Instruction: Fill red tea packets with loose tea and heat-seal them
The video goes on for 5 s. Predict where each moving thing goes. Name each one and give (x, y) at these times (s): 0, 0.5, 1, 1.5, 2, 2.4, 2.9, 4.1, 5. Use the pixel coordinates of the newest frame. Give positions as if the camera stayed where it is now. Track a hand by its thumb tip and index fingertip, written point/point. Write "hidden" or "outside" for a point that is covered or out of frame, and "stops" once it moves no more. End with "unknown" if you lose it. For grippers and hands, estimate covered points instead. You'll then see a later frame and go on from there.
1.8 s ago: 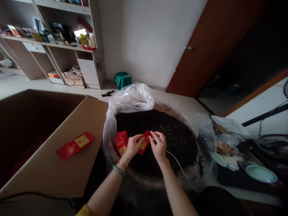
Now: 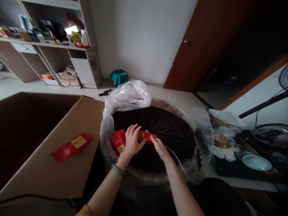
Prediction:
red tea packet with yellow label: (147, 137) (146, 138) (145, 142) (141, 135) (132, 132) (135, 132) stops
left hand: (144, 138)/(142, 129) (141, 140)/(146, 131) (144, 144)/(148, 135) (143, 139)/(140, 131) (137, 132)/(132, 127) (139, 134)/(134, 127) (139, 136)/(135, 128) (141, 139)/(138, 130) (140, 136)/(136, 128)
right hand: (150, 134)/(144, 135) (149, 134)/(142, 135) (145, 136)/(140, 142) (155, 127)/(147, 132) (140, 154)/(138, 133) (143, 158)/(135, 145) (149, 141)/(147, 137) (142, 130)/(136, 129) (145, 151)/(140, 142)

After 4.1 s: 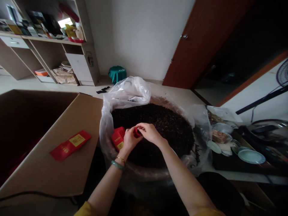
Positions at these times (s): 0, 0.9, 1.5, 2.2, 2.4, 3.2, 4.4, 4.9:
red tea packet with yellow label: (137, 132) (135, 131) (137, 132) (139, 133) (139, 133) (142, 135) (144, 136) (147, 141)
left hand: (141, 136)/(138, 127) (139, 134)/(135, 126) (140, 135)/(136, 125) (143, 138)/(137, 125) (143, 138)/(137, 126) (142, 134)/(142, 132) (149, 146)/(146, 137) (149, 153)/(149, 140)
right hand: (141, 128)/(135, 126) (145, 148)/(140, 139) (144, 129)/(140, 122) (144, 129)/(142, 130) (149, 133)/(147, 130) (147, 137)/(146, 137) (150, 129)/(148, 130) (153, 136)/(146, 135)

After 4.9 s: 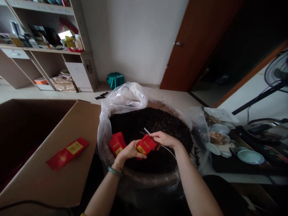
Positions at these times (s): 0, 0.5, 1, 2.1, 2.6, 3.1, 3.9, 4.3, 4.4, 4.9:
red tea packet with yellow label: (146, 145) (145, 147) (142, 140) (146, 140) (141, 143) (140, 148) (138, 145) (138, 145) (138, 146) (138, 148)
black handheld heat sealer with cord: (149, 134) (149, 134) (149, 134) (149, 134) (149, 134) (149, 134) (150, 136) (152, 132) (150, 134) (143, 143)
left hand: (148, 158)/(147, 144) (148, 158)/(145, 145) (146, 147)/(142, 139) (147, 155)/(146, 145) (147, 146)/(145, 136) (143, 140)/(143, 140) (144, 142)/(143, 140) (145, 144)/(143, 141) (145, 145)/(143, 142) (145, 149)/(143, 145)
right hand: (151, 140)/(145, 140) (149, 147)/(146, 146) (153, 132)/(153, 130) (149, 141)/(152, 142) (147, 142)/(144, 143) (145, 141)/(145, 137) (148, 139)/(149, 131) (151, 137)/(151, 130) (150, 141)/(148, 132) (142, 150)/(140, 135)

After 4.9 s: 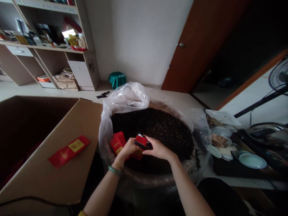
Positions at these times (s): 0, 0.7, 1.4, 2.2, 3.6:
black handheld heat sealer with cord: (144, 143) (146, 142) (146, 141) (147, 141) (153, 141)
left hand: (146, 149)/(144, 145) (147, 150)/(145, 147) (147, 150)/(145, 147) (145, 143)/(144, 138) (137, 133)/(137, 139)
right hand: (143, 150)/(141, 135) (145, 145)/(141, 139) (145, 145)/(143, 138) (147, 144)/(143, 139) (152, 138)/(152, 135)

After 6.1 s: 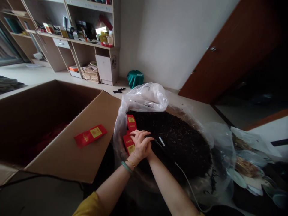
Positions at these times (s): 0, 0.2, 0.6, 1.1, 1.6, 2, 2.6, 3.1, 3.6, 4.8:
red tea packet with yellow label: (129, 144) (135, 141) (145, 135) (154, 143) (154, 143) (154, 143) (157, 141) (161, 143) (159, 145) (157, 142)

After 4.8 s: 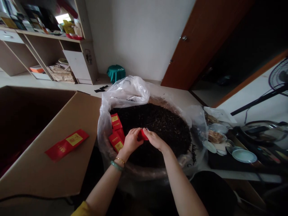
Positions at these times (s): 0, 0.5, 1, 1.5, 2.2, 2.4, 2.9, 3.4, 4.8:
red tea packet with yellow label: (143, 134) (140, 132) (138, 130) (138, 130) (137, 131) (137, 132) (136, 132) (138, 133) (139, 136)
left hand: (141, 140)/(143, 129) (140, 136)/(140, 128) (138, 134)/(137, 126) (138, 134)/(137, 126) (138, 135)/(137, 127) (138, 135)/(137, 127) (139, 136)/(136, 127) (140, 137)/(138, 128) (145, 140)/(140, 137)
right hand: (143, 128)/(138, 136) (151, 125)/(146, 127) unknown

